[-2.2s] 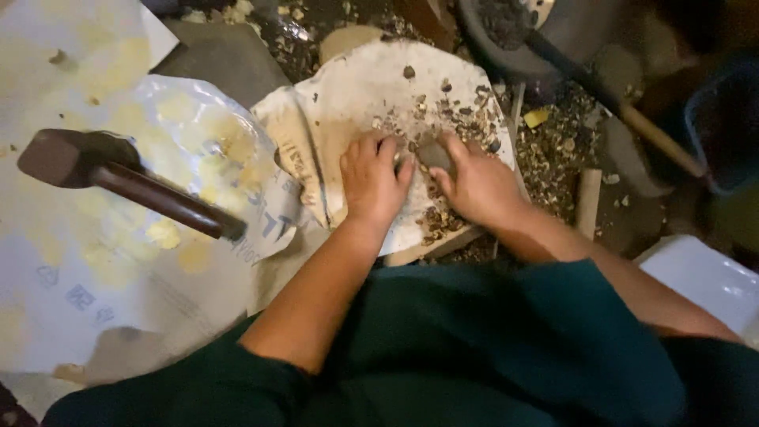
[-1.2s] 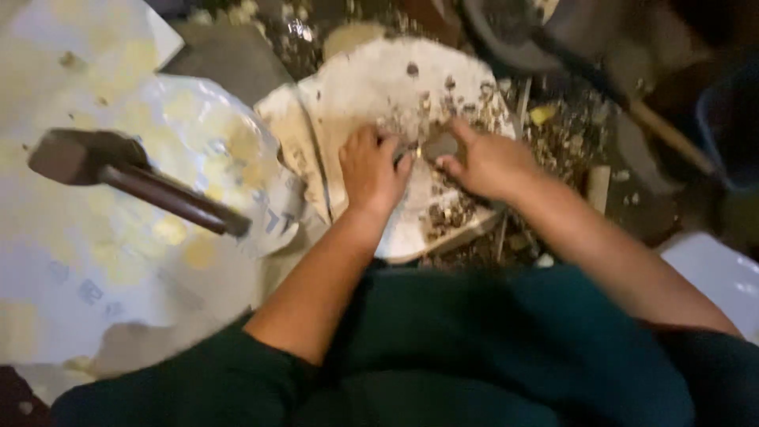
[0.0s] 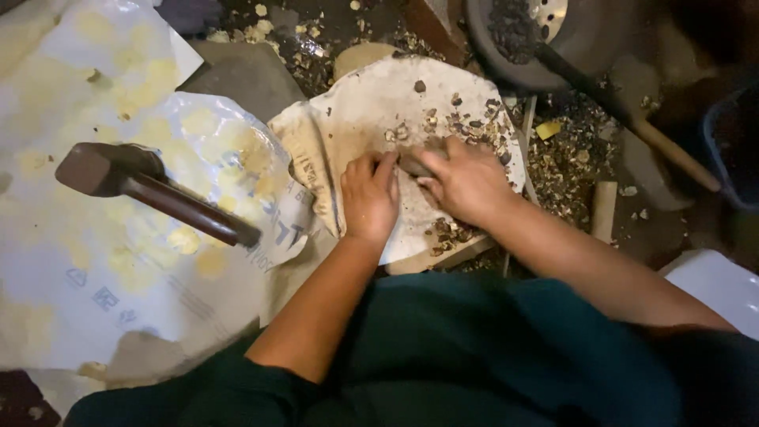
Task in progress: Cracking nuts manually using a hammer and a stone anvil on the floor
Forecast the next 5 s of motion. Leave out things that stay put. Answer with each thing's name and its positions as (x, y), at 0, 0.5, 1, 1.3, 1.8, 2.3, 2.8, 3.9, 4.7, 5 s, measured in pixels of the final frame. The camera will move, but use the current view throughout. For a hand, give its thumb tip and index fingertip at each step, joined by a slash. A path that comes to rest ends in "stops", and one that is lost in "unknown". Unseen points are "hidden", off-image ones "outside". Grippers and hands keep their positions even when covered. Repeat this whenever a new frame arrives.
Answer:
round grey stone: (421, 160) (436, 164) (434, 146) (429, 166) (431, 146) (430, 161) (427, 143) (412, 143) (463, 109) (463, 109)
left hand: (396, 174)/(399, 156) (414, 176)/(405, 168) (397, 177)/(402, 164) (405, 173)/(401, 166) (391, 180)/(396, 168) (406, 171)/(400, 162) (382, 175)/(383, 158) (408, 186)/(379, 149) (394, 186)/(378, 146) (397, 185)/(382, 145)
right hand: (426, 177)/(420, 148) (438, 182)/(435, 151) (440, 163)/(438, 132) (434, 181)/(430, 148) (433, 164)/(433, 130) (432, 176)/(432, 146) (431, 160)/(434, 127) (420, 161)/(416, 127) (412, 151)/(414, 144) (423, 154)/(425, 145)

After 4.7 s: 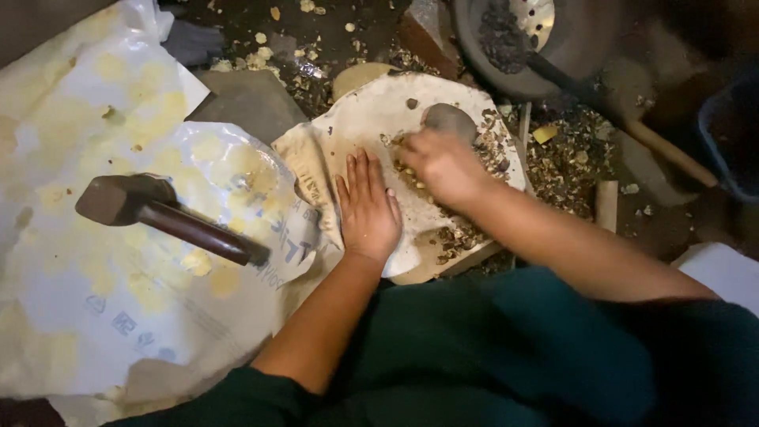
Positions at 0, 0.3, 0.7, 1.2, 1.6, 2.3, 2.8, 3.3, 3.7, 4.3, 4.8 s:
brown hammer: (158, 215) (158, 215) (158, 215) (158, 215) (158, 215) (158, 215) (158, 215) (158, 215) (158, 215) (170, 208) (153, 240)
handful of yellow kernels: hidden hidden (447, 179) (447, 179) (447, 179) (447, 179) (428, 177) (399, 163) (396, 200) hidden hidden
left hand: (392, 193)/(373, 155) (394, 192)/(377, 155) (491, 235)/(502, 221) (418, 251)/(432, 236) (385, 228)/(408, 224) (394, 197)/(403, 205) (409, 157)/(415, 154) (377, 144)/(386, 147) (386, 157)/(403, 166) (83, 298)/(84, 287) (73, 295)/(63, 287)
right hand: (406, 159)/(408, 152) (418, 161)/(420, 152) (465, 189)/(458, 184) (466, 173)/(466, 165) (448, 233)/(443, 216) (492, 276)/(495, 273) (426, 192)/(424, 183) (422, 175)/(418, 166) (407, 177)/(401, 151) (172, 227)/(177, 189) (152, 251)/(167, 226)

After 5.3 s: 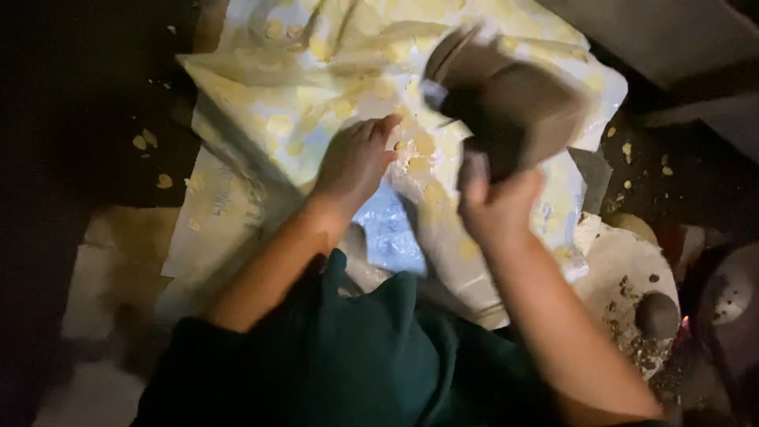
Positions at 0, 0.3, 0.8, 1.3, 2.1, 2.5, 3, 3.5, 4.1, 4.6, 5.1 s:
brown hammer: (500, 140) (427, 145) (428, 153) (480, 110) (411, 135) (425, 112) (443, 113) (405, 152) (433, 182) (551, 232) (454, 210)
left hand: (389, 157)/(393, 125) (371, 154)/(372, 144) (358, 153)/(368, 141) (378, 146)/(381, 140) (335, 124)/(341, 109) (353, 172)/(361, 166) (369, 142)/(376, 131) (340, 163)/(342, 154) (346, 163)/(350, 159) (417, 197)/(422, 188) (361, 161)/(362, 143)
right hand: (466, 154)/(478, 158) (422, 168)/(445, 151) (419, 172)/(442, 160) (442, 125)/(478, 115) (402, 147)/(427, 136) (409, 130)/(435, 123) (419, 129)/(444, 125) (397, 160)/(421, 150) (423, 198)/(449, 190) (513, 239)/(529, 234) (444, 226)/(469, 214)

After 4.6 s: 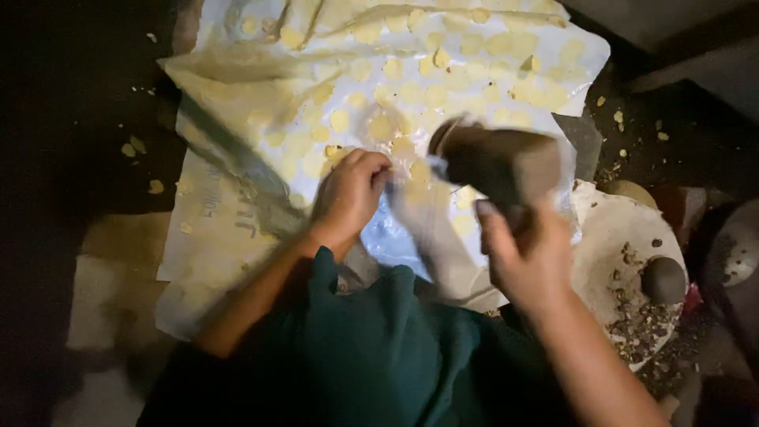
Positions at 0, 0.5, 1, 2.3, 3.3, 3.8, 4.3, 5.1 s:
brown hammer: (512, 199) (424, 189) (424, 193) (418, 174) (404, 139) (389, 201) (425, 174) (435, 274)
white plastic sheet with yellow spots: (391, 116) (391, 116) (391, 116) (391, 116) (391, 116) (391, 116) (391, 116) (429, 126)
left hand: (384, 178)/(388, 169) (324, 146)/(323, 128) (346, 162)/(357, 146) (341, 157)/(330, 151) (350, 171)/(351, 166) (308, 154)/(324, 132) (282, 133)/(296, 116) (365, 47)/(386, 68)
right hand: (478, 210)/(493, 204) (415, 206)/(440, 193) (416, 202)/(438, 189) (409, 187)/(429, 179) (390, 162)/(415, 151) (383, 210)/(406, 196) (404, 188)/(435, 175) (423, 284)/(436, 264)

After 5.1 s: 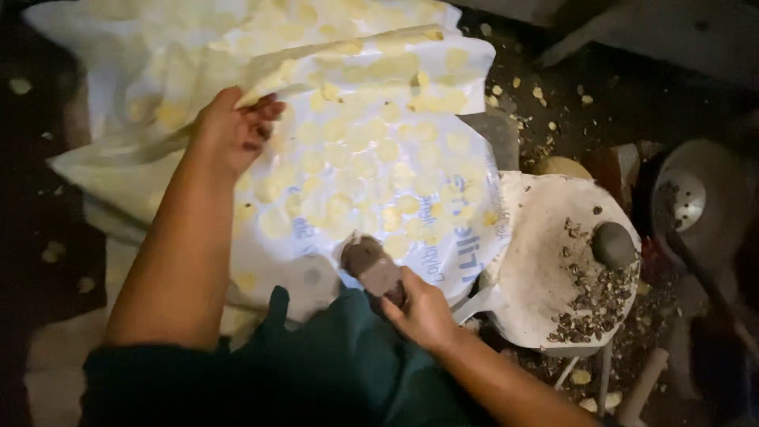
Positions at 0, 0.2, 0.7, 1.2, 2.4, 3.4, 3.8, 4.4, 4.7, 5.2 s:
round grey stone: (613, 246) (613, 246) (613, 246) (613, 246) (613, 246) (613, 246) (613, 246) (613, 246) (678, 271) (689, 305)
brown hammer: (390, 291) (397, 269) (408, 248) (437, 202) stops
long-handled perforated ladle: (706, 282) (706, 282) (706, 282) (706, 282) (750, 324) (699, 315) stops
white plastic sheet with yellow spots: (308, 154) (317, 129) (277, 152) (718, 255) stops
handful of dark roasted nuts: hidden hidden hidden hidden (694, 234) (712, 214) (670, 220) (573, 280) (596, 290) (592, 276)
left hand: (234, 86)/(267, 98) (210, 67)/(233, 67) (269, 75)/(255, 43) (345, 150)/(300, 71) (573, 285)/(584, 252) (592, 348)/(614, 324) (631, 282)/(625, 256) (552, 261)/(550, 256) (573, 283)/(577, 274) (561, 276)/(566, 266)
right hand: (387, 301)/(394, 275) (390, 287)/(397, 256) (396, 263)/(415, 240) (465, 274)/(476, 260) (736, 341)/(721, 335) (667, 204)/(698, 208) (638, 224)/(647, 209) (597, 291)/(593, 281) (591, 264)/(611, 238) (599, 289)/(616, 270)

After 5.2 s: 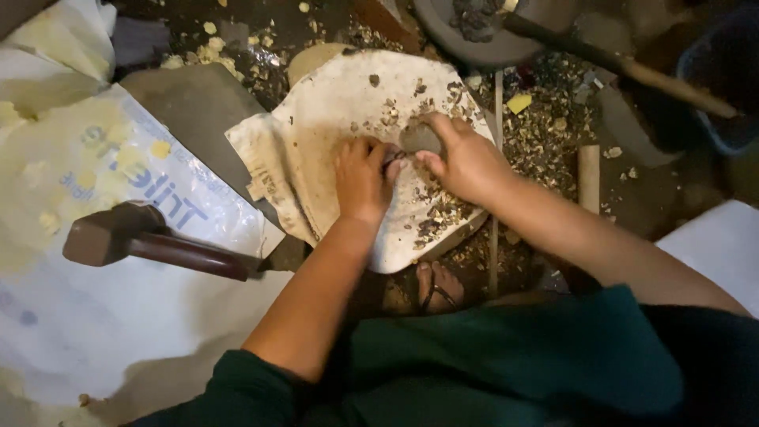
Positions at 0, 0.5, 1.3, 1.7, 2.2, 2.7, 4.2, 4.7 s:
round grey stone: (421, 139) (421, 146) (391, 150) (407, 140) (386, 140) (395, 143) (374, 128) (412, 122)
handful of dark roasted nuts: (393, 157) (375, 162) hidden hidden hidden (362, 166) hidden hidden
left hand: (399, 166)/(393, 154) (381, 163)/(379, 152) (376, 169)/(371, 149) (376, 162)/(370, 150) (366, 177)/(362, 160) (377, 170)/(363, 158) (395, 195)/(343, 148) (395, 196)/(342, 149)
right hand: (422, 157)/(425, 122) (414, 158)/(426, 130) (396, 167)/(390, 132) (413, 159)/(414, 128) (392, 164)/(389, 128) (398, 168)/(395, 132) (375, 158)/(379, 128) (425, 162)/(410, 128)

